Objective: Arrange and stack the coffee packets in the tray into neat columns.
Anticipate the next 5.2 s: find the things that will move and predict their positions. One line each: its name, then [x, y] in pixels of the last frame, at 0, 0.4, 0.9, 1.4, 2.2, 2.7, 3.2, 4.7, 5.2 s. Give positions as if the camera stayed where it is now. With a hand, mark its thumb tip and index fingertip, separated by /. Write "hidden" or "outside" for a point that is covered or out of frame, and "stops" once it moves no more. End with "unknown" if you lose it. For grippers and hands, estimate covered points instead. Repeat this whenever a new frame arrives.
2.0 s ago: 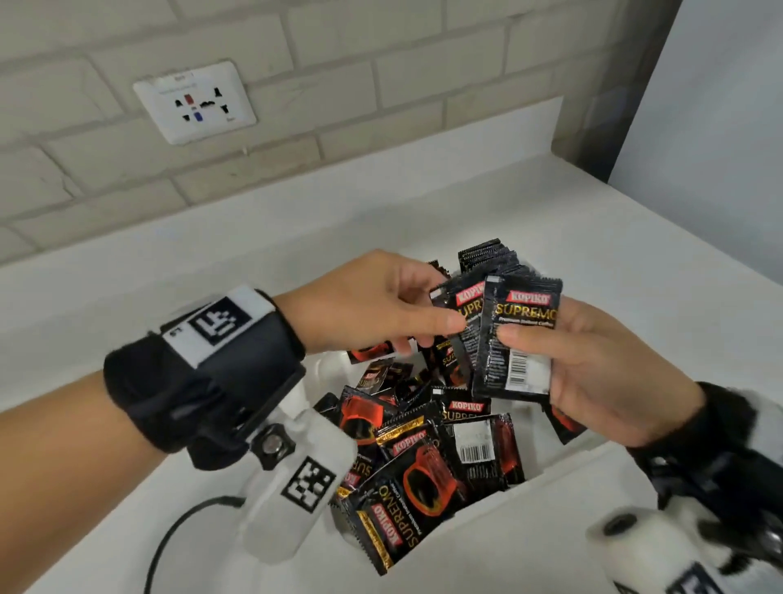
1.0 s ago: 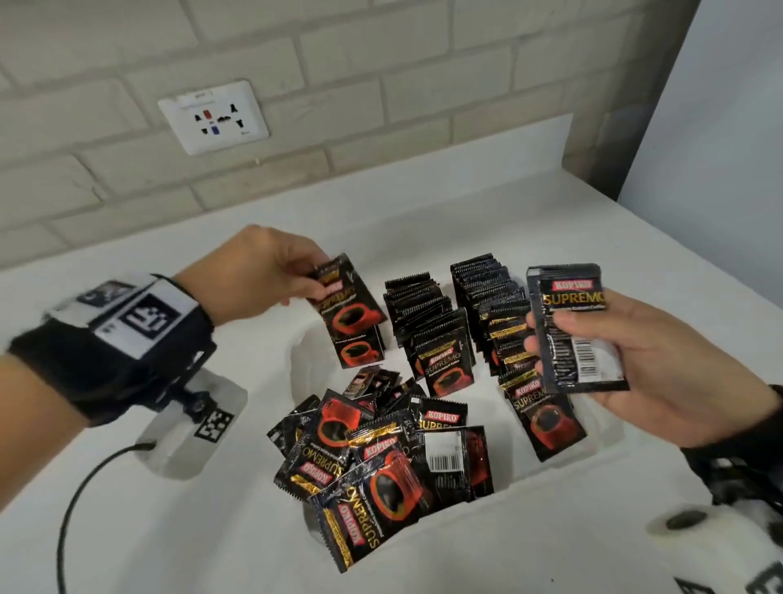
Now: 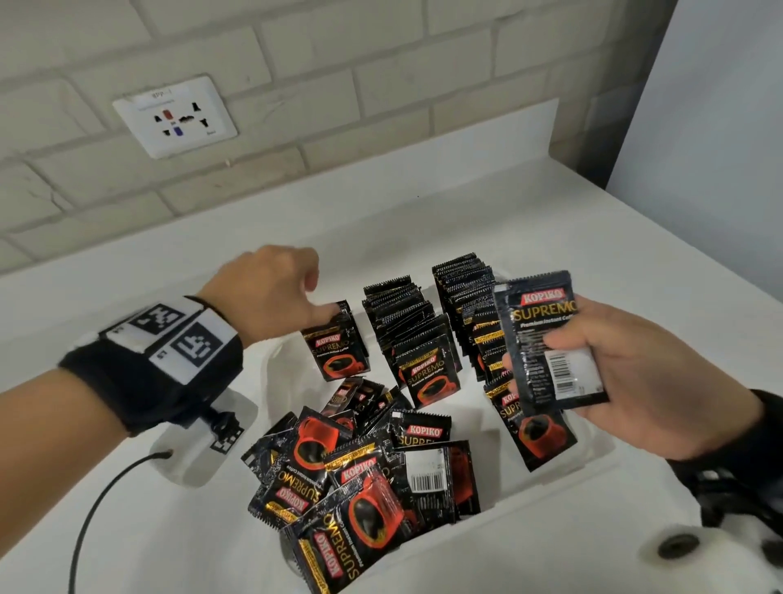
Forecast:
black Kopiko coffee packet: [551, 342] [481, 378] [319, 292] [329, 341] [338, 350] [324, 366] stops
bunch of black coffee packets: [379, 500] [379, 500] [379, 500] [379, 500] [379, 500] [379, 500] [381, 500] [457, 393] [418, 356]
small pile of black coffee packets: hidden hidden hidden hidden hidden hidden hidden [370, 501] [363, 475]
left hand: [338, 297]/[312, 283] [452, 344]/[480, 319] [297, 272]/[324, 271] [317, 325]/[348, 288] [330, 327]/[347, 311] [356, 338]/[355, 300] [374, 549]/[374, 441] [330, 543]/[324, 431] [445, 369]/[398, 323]
right hand: [545, 344]/[497, 315] [462, 380]/[431, 336] [531, 343]/[472, 304] [534, 345]/[483, 308] [542, 352]/[493, 321] [474, 424]/[460, 406] [411, 495]/[396, 380] [467, 410]/[440, 371] [425, 377]/[415, 351]

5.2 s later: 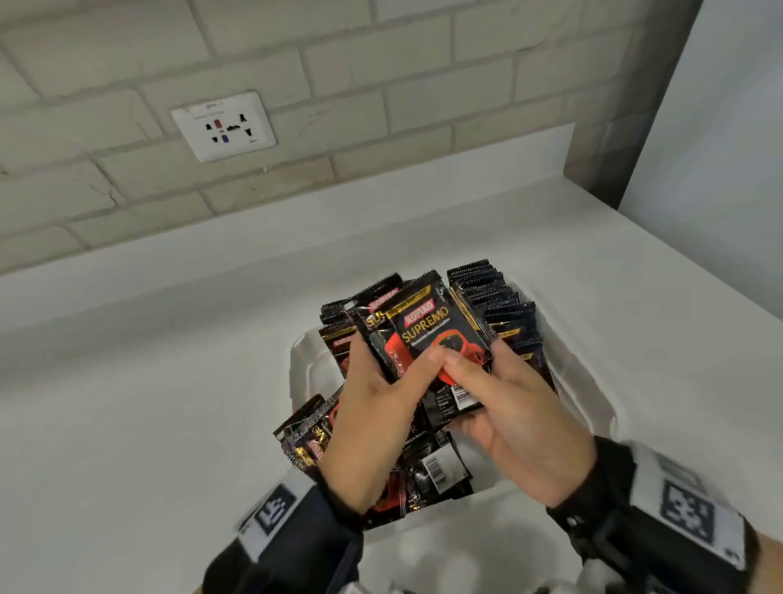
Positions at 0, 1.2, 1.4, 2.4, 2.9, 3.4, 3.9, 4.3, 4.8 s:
bunch of black coffee packets: [431, 345] [480, 362] [492, 359] [533, 324] [539, 320] [494, 347] [492, 353] [510, 331] [515, 327]
black Kopiko coffee packet: hidden [427, 360] [431, 361] [348, 348] [356, 350] [351, 347] [351, 347] [351, 347] hidden
black Kopiko coffee packet: hidden hidden hidden [521, 325] [527, 323] [485, 350] [430, 302] [305, 271] [350, 350]
black Kopiko coffee packet: hidden hidden hidden hidden hidden hidden [497, 361] [527, 341] [536, 339]
left hand: [456, 350]/[416, 312] [441, 359]/[443, 334] [439, 356]/[448, 332] [338, 339]/[338, 329] [345, 347]/[332, 330] [390, 298]/[368, 286] [445, 323]/[437, 288] [310, 276]/[323, 263] [344, 354]/[334, 346]
right hand: [437, 359]/[429, 338] [486, 347]/[458, 331] [490, 351]/[469, 333] [578, 334]/[533, 309] [570, 321]/[536, 309] [513, 346]/[487, 336] [485, 367]/[465, 329] [533, 356]/[501, 322] [557, 369]/[513, 325]

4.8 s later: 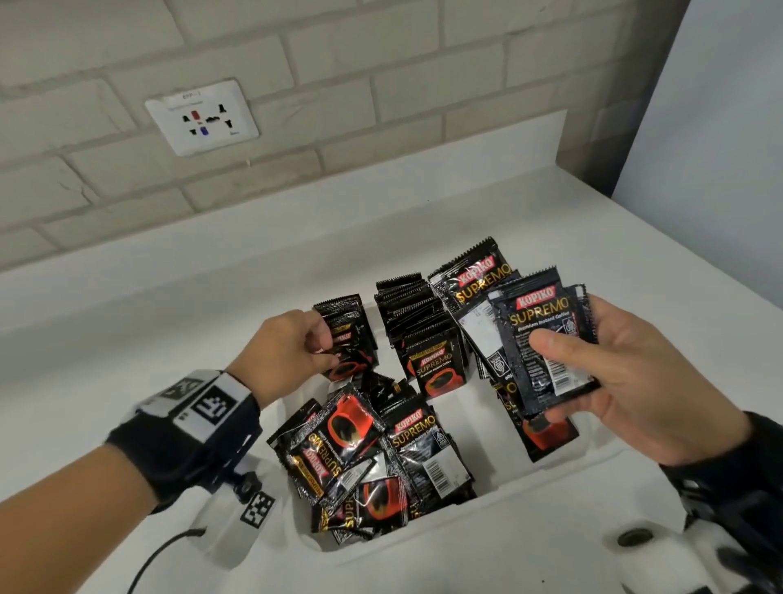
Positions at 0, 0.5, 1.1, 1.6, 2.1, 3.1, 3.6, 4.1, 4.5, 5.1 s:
bunch of black coffee packets: [520, 328] [519, 327] [528, 318] [524, 316] [528, 313] [527, 312] [471, 354] [421, 358] [416, 345] [372, 363]
black Kopiko coffee packet: [542, 340] [543, 340] [554, 330] [550, 329] [553, 325] [556, 324] [500, 361] [502, 368] [525, 333] [555, 399]
left hand: [337, 355]/[327, 348] [344, 357]/[340, 337] [350, 406]/[354, 368] [363, 388]/[351, 360] [344, 324]/[340, 297] [344, 321]/[319, 309] [455, 345]/[418, 296] [439, 376]/[435, 345] [440, 361]/[426, 332] [393, 367]/[401, 339]
right hand: [568, 375]/[515, 324] [568, 376]/[515, 325] [576, 358]/[528, 312] [573, 355]/[525, 312] [576, 351]/[525, 307] [575, 349]/[525, 308] [488, 360]/[457, 331] [482, 359]/[463, 330] [512, 333]/[532, 312] [510, 353]/[525, 351]

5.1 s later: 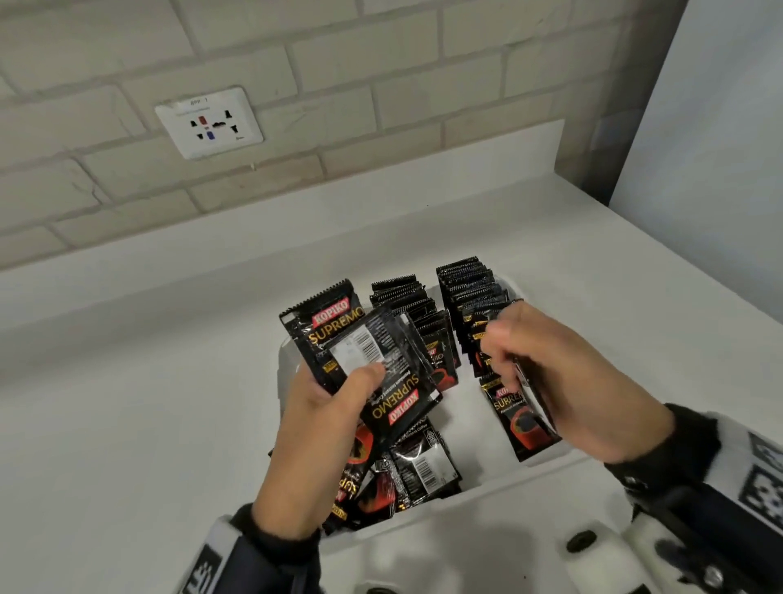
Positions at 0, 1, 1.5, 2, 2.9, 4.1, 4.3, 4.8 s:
bunch of black coffee packets: [361, 359] [292, 369] [302, 369] [350, 344] [356, 343] [380, 360] [376, 358] [355, 355]
black Kopiko coffee packet: [532, 394] [435, 369] [432, 369] hidden hidden hidden hidden hidden
black Kopiko coffee packet: hidden hidden hidden [381, 352] [432, 402] [428, 429] [428, 409] [439, 388]
left hand: [382, 363]/[389, 336] [313, 370]/[304, 372] [322, 373]/[316, 373] [385, 362]/[380, 325] [403, 360]/[405, 337] [438, 407]/[432, 367] [423, 383]/[420, 355] [391, 377]/[400, 361]
right hand: [489, 349]/[507, 350] [427, 343]/[425, 342] [422, 342]/[418, 328] [390, 382]/[402, 354] [429, 416]/[406, 389] [407, 388]/[370, 321] [412, 367]/[387, 330] [432, 353]/[439, 340]

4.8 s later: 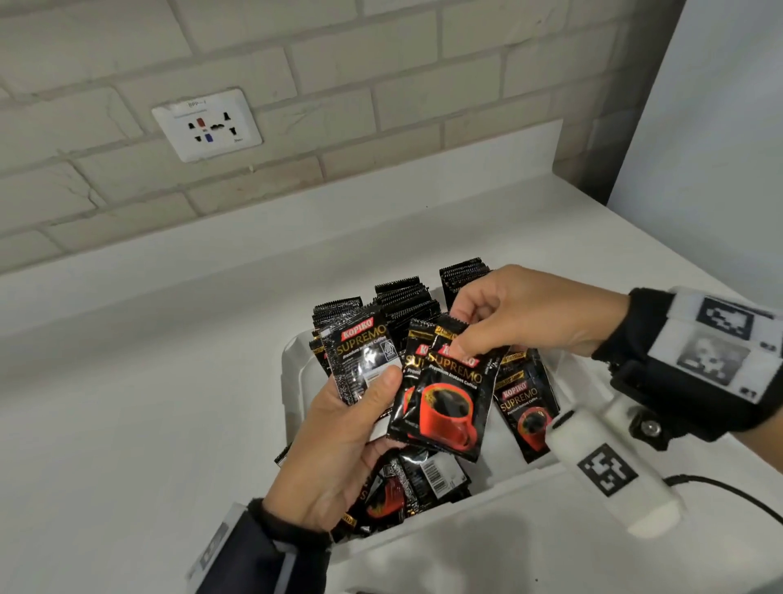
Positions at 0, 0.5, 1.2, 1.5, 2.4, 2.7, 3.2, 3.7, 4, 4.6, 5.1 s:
bunch of black coffee packets: [363, 359] [347, 363] [344, 356] [350, 341] [235, 337] [242, 335] [252, 336] [294, 344] [357, 338] [315, 310] [399, 349]
black Kopiko coffee packet: [453, 392] [433, 378] [448, 377] [432, 373] [466, 321] [450, 368] [438, 378] stops
black Kopiko coffee packet: hidden hidden hidden hidden [328, 356] [338, 358] [351, 359] [366, 369] [420, 360] [463, 334] [498, 268]
left hand: [401, 381]/[409, 364] [419, 409]/[419, 370] [398, 374]/[415, 353] [418, 372]/[417, 339] [295, 356]/[312, 340] [302, 353]/[321, 344] [310, 350]/[330, 339] [345, 353]/[350, 343] [395, 364]/[399, 337] [349, 333]/[356, 316] [398, 361]/[410, 339]
right hand: [441, 356]/[448, 343] [449, 365]/[429, 325] [447, 338]/[431, 312] [427, 333]/[421, 304] [452, 286]/[478, 288] [423, 352]/[444, 343] [422, 350]/[422, 339] [409, 330]/[414, 303] [417, 361]/[412, 356] [482, 331]/[468, 326] [521, 275]/[509, 272]

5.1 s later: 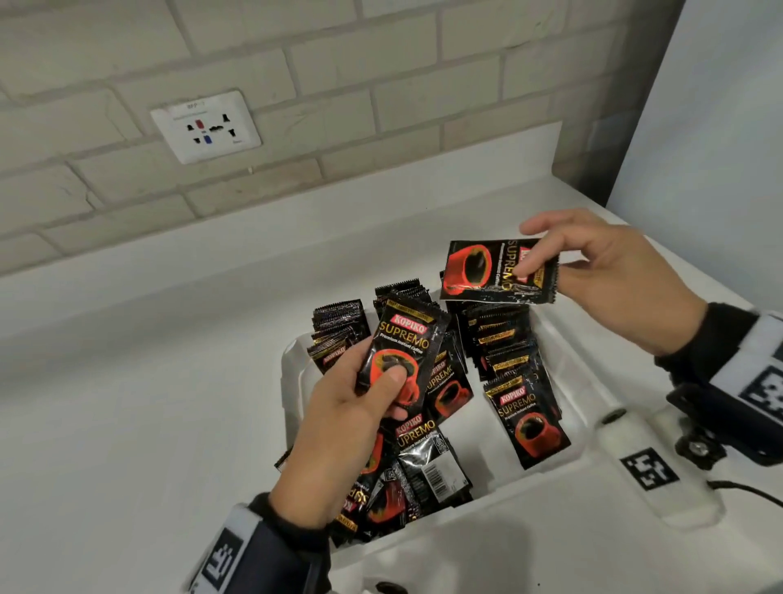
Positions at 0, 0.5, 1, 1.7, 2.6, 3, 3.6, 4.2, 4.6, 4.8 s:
bunch of black coffee packets: [401, 353] [440, 380] [429, 372] [300, 356] [322, 355] [340, 355] [331, 372] stops
black Kopiko coffee packet: [499, 271] [453, 386] [438, 366] hidden hidden hidden hidden hidden hidden hidden
small pile of black coffee packets: [401, 475] [401, 475] [401, 475] [401, 475] [401, 475] [401, 475] [401, 475] [386, 469] [392, 479] [389, 469]
left hand: [399, 364]/[411, 342] [428, 367]/[442, 380] [428, 373]/[435, 355] [294, 352]/[288, 326] [345, 376]/[336, 318] [349, 367]/[335, 302] [350, 347]/[327, 268] [364, 477]/[354, 387] [373, 505]/[365, 439] [365, 492]/[368, 439]
right hand: [522, 277]/[511, 274] [477, 342]/[478, 374] [445, 380]/[408, 304] [336, 318]/[323, 322] [344, 350]/[333, 332] [327, 290]/[325, 271] [412, 350]/[400, 331] [412, 475]/[399, 459] [421, 459]/[410, 472] [424, 454]/[426, 443]

